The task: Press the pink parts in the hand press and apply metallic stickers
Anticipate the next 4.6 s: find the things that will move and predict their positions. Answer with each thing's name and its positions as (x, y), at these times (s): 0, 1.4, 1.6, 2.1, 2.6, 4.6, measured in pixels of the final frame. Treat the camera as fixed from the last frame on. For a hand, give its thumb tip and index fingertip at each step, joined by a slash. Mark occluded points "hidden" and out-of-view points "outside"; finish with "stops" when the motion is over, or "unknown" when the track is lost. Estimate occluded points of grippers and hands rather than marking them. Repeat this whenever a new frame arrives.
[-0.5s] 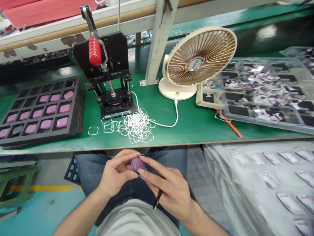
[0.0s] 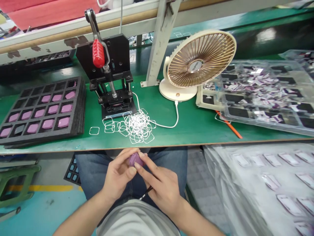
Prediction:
pink square part: (135, 159) (111, 118) (114, 118) (96, 119) (96, 110) hidden
pink square part: hidden hidden hidden (108, 102) (112, 109) hidden
red-handled press lever: (98, 54) (98, 54) (96, 47) outside stops
black tweezers: (146, 192) (111, 75) (100, 83) (113, 115) (123, 109) outside
left hand: (136, 167)/(135, 150) (112, 119)/(116, 117) (116, 117)/(118, 116) (97, 119)/(100, 116) (96, 113)/(99, 108) unknown
right hand: (147, 173)/(136, 165) (89, 71)/(80, 40) (83, 63)/(82, 62) (114, 104)/(110, 103) (115, 113)/(110, 106) outside

